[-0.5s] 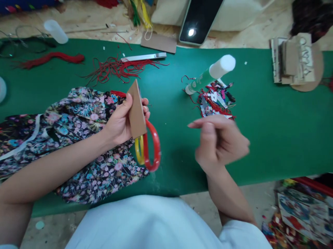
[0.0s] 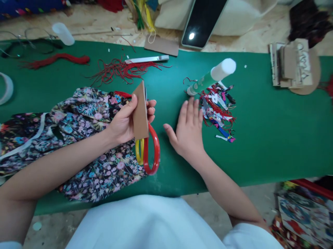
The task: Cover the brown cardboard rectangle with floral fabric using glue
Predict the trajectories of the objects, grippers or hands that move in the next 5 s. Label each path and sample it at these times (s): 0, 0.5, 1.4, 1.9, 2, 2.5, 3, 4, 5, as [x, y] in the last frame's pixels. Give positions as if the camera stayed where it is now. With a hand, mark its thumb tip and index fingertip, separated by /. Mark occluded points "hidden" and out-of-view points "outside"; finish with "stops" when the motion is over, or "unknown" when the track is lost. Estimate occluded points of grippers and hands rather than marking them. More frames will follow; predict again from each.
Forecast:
brown cardboard rectangle: [140, 111] [147, 114] [142, 120] [137, 111] [135, 108] [115, 143] [120, 144] [125, 155] [125, 155]
scissors with red and yellow handles: [147, 135] [151, 144] [173, 102] [168, 108] [168, 108] [168, 108] [168, 108] [168, 108] [171, 104]
large black floral fabric: [91, 138] [91, 138] [91, 138] [91, 138] [91, 138] [96, 158] [99, 158] [102, 158] [100, 160]
left hand: [136, 89]/[149, 102] [141, 89]/[153, 108] [141, 99]/[146, 113] unknown
right hand: [160, 126]/[179, 99] [172, 122]/[173, 102] [177, 115]/[179, 108] [139, 170]/[133, 154] [135, 193]/[124, 171] [124, 193]/[122, 182] [139, 128]/[139, 105] [136, 157]/[140, 155] [174, 112]/[175, 93]

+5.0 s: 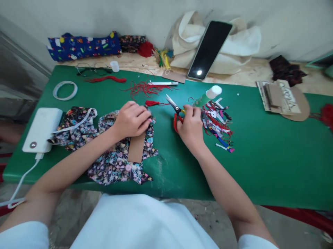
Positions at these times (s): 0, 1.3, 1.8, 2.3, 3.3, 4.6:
scissors with red and yellow handles: [178, 112] [167, 123] [184, 116] [193, 113] [167, 130] [165, 138]
left hand: [148, 120]/[149, 117] [151, 125]/[149, 126] [152, 131]/[155, 129] [157, 129]/[153, 135] [143, 120]/[143, 101] [149, 133]/[156, 118]
right hand: [181, 120]/[182, 107] [161, 122]/[160, 121] [169, 126]/[171, 116] [181, 128]/[173, 112] [162, 140]/[164, 132] [158, 145]/[158, 134]

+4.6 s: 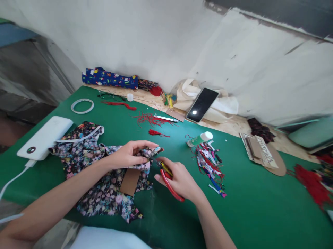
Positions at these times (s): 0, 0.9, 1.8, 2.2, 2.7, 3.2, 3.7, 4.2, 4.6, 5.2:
scissors with red and yellow handles: [162, 168] [160, 170] [159, 172] [158, 173] [171, 154] [161, 153] [166, 159] [166, 159] [162, 153] [165, 150]
small floral fabric strip: hidden hidden [145, 160] [146, 159] [148, 155] [149, 156] [157, 152] [146, 147] [119, 115] [114, 114]
left hand: [150, 161]/[158, 148] [151, 159]/[158, 150] [151, 159]/[148, 165] [151, 160]/[146, 164] [148, 147]/[149, 147] [148, 151]/[152, 151] [153, 153]/[152, 160] [150, 142]/[149, 144] [122, 117]/[115, 110] [125, 161]/[128, 162]
right hand: [154, 175]/[155, 162] [150, 177]/[151, 165] [162, 178]/[154, 183] [159, 174]/[159, 191] [165, 156]/[171, 151] [163, 160]/[161, 155] [157, 169]/[156, 153] [156, 166]/[150, 157] [164, 159]/[164, 153] [167, 158]/[170, 151]

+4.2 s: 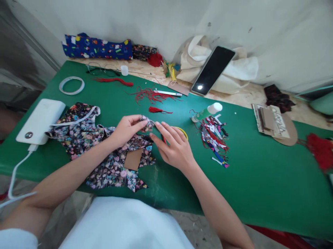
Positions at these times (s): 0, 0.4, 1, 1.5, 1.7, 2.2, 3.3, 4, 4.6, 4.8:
brown cardboard rectangle: [133, 159] [133, 159] [133, 159] [133, 159] [133, 159] [138, 147] [143, 130] [144, 128] [148, 125] [150, 121]
scissors with red and yellow handles: [168, 136] [164, 130] [168, 128] [183, 122] stops
large black floral fabric: [110, 159] [110, 159] [107, 158] [109, 154] [110, 152] [114, 153] [117, 150] [119, 146] [121, 141] [122, 146]
small floral fabric strip: [146, 125] [114, 93] [109, 91] stops
left hand: [150, 119]/[150, 121] [117, 95]/[109, 88] [126, 140]/[130, 142] [133, 113]/[138, 117] [134, 120]/[143, 116] [134, 152]/[150, 133] [140, 135]/[141, 114] unknown
right hand: [159, 143]/[151, 135] [167, 136]/[167, 131] [170, 135]/[173, 128] [151, 148]/[157, 144] [145, 157]/[151, 155] [154, 147]/[159, 149] [159, 135]/[160, 131] [148, 151]/[146, 142] [151, 150]/[148, 142] [152, 149]/[148, 141]

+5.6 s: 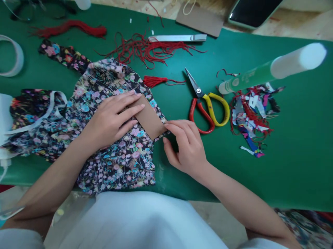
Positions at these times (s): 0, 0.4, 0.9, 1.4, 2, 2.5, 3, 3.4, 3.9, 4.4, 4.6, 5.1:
left hand: [135, 120]/[146, 106] [135, 119]/[146, 107] [135, 117]/[146, 105] [137, 117]/[145, 101] [136, 117]/[144, 100] [136, 116]/[144, 102] [136, 117]/[144, 102] [136, 116]/[145, 102] [137, 116]/[145, 102] [138, 123]/[148, 112] [140, 128]/[151, 118] [139, 126]/[149, 117]
right hand: [166, 138]/[162, 126] [165, 137]/[161, 127] [167, 135]/[163, 128] [165, 135]/[162, 130] [165, 135]/[162, 131] [164, 135]/[161, 132] [165, 135]/[161, 132] [165, 136]/[159, 131] [163, 136]/[161, 131] [163, 138]/[161, 134] [164, 134]/[163, 129] [168, 124]/[169, 126]

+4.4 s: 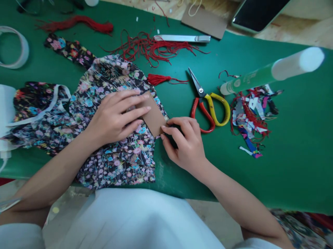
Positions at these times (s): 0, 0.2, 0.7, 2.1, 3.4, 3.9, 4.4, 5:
left hand: [141, 120]/[151, 110] [142, 124]/[153, 115] [142, 122]/[152, 114] [146, 122]/[154, 103] [139, 118]/[149, 100] [137, 114]/[147, 98] [137, 114]/[147, 96] [136, 114]/[147, 102]
right hand: [164, 135]/[163, 131] [165, 132]/[165, 127] [169, 122]/[170, 124] [154, 137]/[151, 122] [168, 132]/[164, 119] stops

